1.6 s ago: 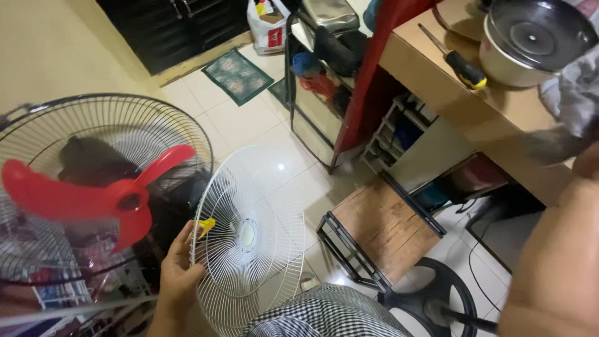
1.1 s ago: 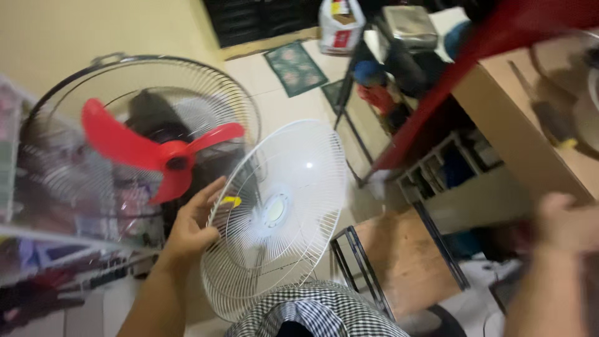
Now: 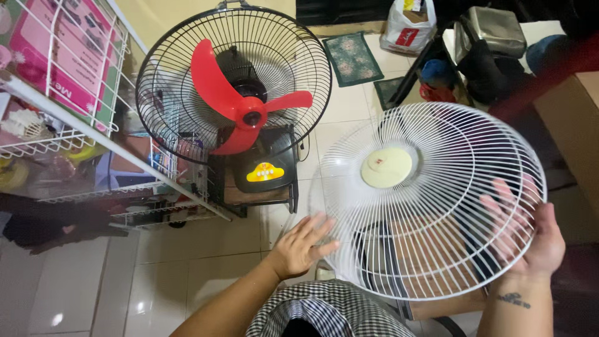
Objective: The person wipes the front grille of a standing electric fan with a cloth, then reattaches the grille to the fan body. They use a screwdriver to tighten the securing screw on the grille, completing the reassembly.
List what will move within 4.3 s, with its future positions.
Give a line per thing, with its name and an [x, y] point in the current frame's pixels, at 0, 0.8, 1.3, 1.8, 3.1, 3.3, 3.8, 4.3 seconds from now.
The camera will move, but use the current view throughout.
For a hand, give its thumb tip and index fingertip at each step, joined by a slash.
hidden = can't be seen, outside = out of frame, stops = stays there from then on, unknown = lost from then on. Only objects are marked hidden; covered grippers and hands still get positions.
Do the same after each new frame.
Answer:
white wire front fan grille: [426, 198] [405, 193] [304, 174] [234, 179] [247, 98] [247, 94] [250, 100] [252, 96]
left hand: [319, 249]/[336, 238] [245, 158]/[260, 175] [181, 204]/[196, 201] [226, 157]/[206, 137] [145, 55]/[150, 85] [151, 55]/[153, 84] [162, 59]/[152, 79] [173, 58]/[155, 70]
right hand: [547, 204]/[518, 184] [555, 256]/[519, 251] [438, 156]/[420, 162] [268, 132]/[288, 132] [319, 96]/[287, 105] [319, 93]/[286, 100] [323, 113]/[294, 115] [324, 107]/[295, 110]

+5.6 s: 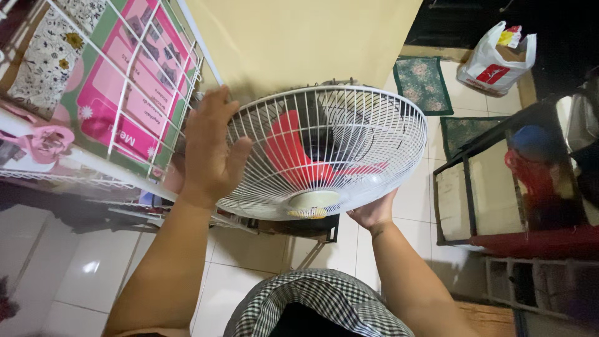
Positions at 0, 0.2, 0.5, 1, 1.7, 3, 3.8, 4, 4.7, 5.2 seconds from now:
left hand: [248, 139]/[235, 105] [259, 142]/[242, 109] [254, 141]/[241, 109] [243, 116]/[228, 113] [241, 123]/[219, 128] [258, 120]/[234, 118] [278, 154]/[227, 133] [281, 154]/[229, 128] [237, 153]/[203, 137] [252, 147]/[220, 128]
right hand: [402, 168]/[354, 156] [400, 167]/[355, 155] [402, 169]/[359, 158] [394, 171]/[361, 158] [395, 169]/[360, 162] [401, 176]/[363, 170] [402, 174]/[369, 161] [400, 174]/[366, 163] [396, 167]/[360, 161] [392, 178]/[359, 174]

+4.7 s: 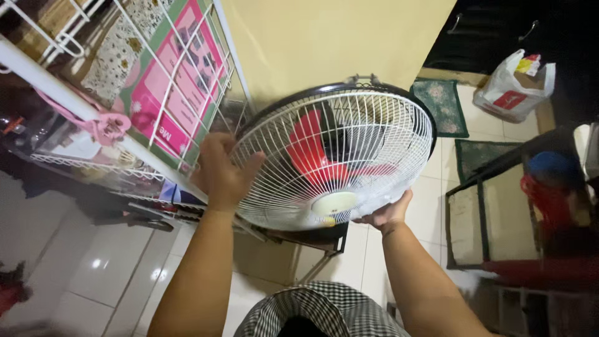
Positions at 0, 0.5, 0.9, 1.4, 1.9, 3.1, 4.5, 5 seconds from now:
white wire front fan grille: [329, 162] [333, 169] [334, 172] [334, 173] [334, 175] [332, 174] [332, 169] [332, 168]
left hand: [259, 161]/[229, 144] [274, 155]/[247, 137] [265, 139]/[247, 145] [267, 143]/[251, 152] [268, 136]/[257, 117] [289, 141]/[271, 127] [305, 144]/[259, 125] [308, 139]/[263, 120]
right hand: [409, 186]/[373, 178] [405, 197]/[371, 191] [403, 195]/[373, 187] [406, 196]/[377, 188] [410, 194]/[381, 193] [406, 191]/[375, 187] [417, 189]/[385, 171] [404, 195]/[389, 182]

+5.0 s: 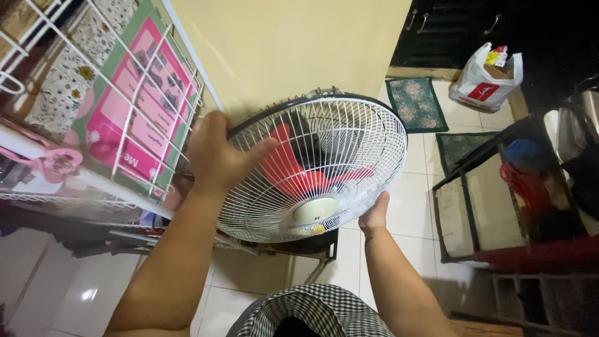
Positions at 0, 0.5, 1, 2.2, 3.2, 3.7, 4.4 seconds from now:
left hand: [278, 145]/[231, 130] [285, 144]/[239, 130] [311, 132]/[266, 95] [195, 194]/[199, 188] [205, 187]/[210, 189] [211, 186]/[211, 195] [228, 163]/[209, 161]

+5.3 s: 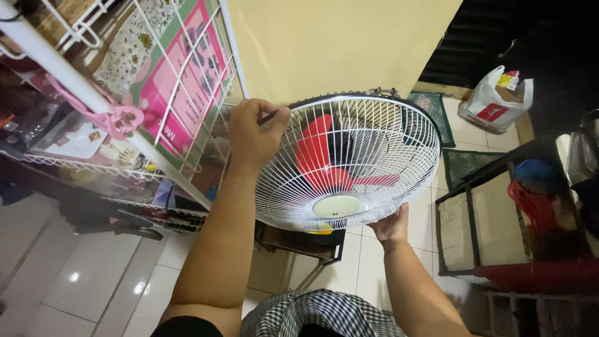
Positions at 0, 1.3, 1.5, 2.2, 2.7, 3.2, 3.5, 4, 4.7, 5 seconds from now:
left hand: [288, 112]/[271, 114] [349, 97]/[336, 91] [344, 101]/[337, 99] [371, 110]/[362, 94] [369, 105]/[355, 96] [309, 113]/[287, 109] [314, 112]/[291, 112] [317, 112]/[286, 99] [361, 140]/[294, 111] [358, 144]/[295, 115]
right hand: [409, 199]/[385, 189] [404, 201]/[380, 190] [403, 202]/[380, 190] [402, 205]/[380, 193] [397, 205]/[384, 196] [403, 200]/[415, 173] [398, 167]/[434, 130] [351, 104]/[358, 97] [332, 110]/[336, 102] [333, 100]/[339, 101]

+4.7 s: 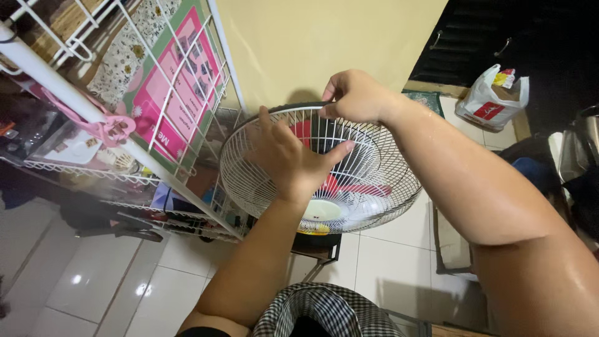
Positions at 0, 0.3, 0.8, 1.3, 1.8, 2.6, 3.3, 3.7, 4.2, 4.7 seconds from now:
left hand: [349, 143]/[283, 117] [346, 147]/[284, 121] [343, 148]/[286, 128] [342, 153]/[281, 125] [339, 150]/[280, 119] [342, 149]/[281, 121] [348, 151]/[279, 119] [312, 108]/[278, 110] [346, 127]/[299, 114] [325, 118]/[295, 112]
right hand: [320, 114]/[325, 106] [321, 104]/[328, 105] [316, 113]/[326, 106] [305, 112]/[324, 108] [359, 121]/[363, 111] [359, 113]/[359, 108] [375, 130]/[397, 129] [356, 135]/[394, 130] [336, 168]/[386, 123] [338, 165]/[385, 121]

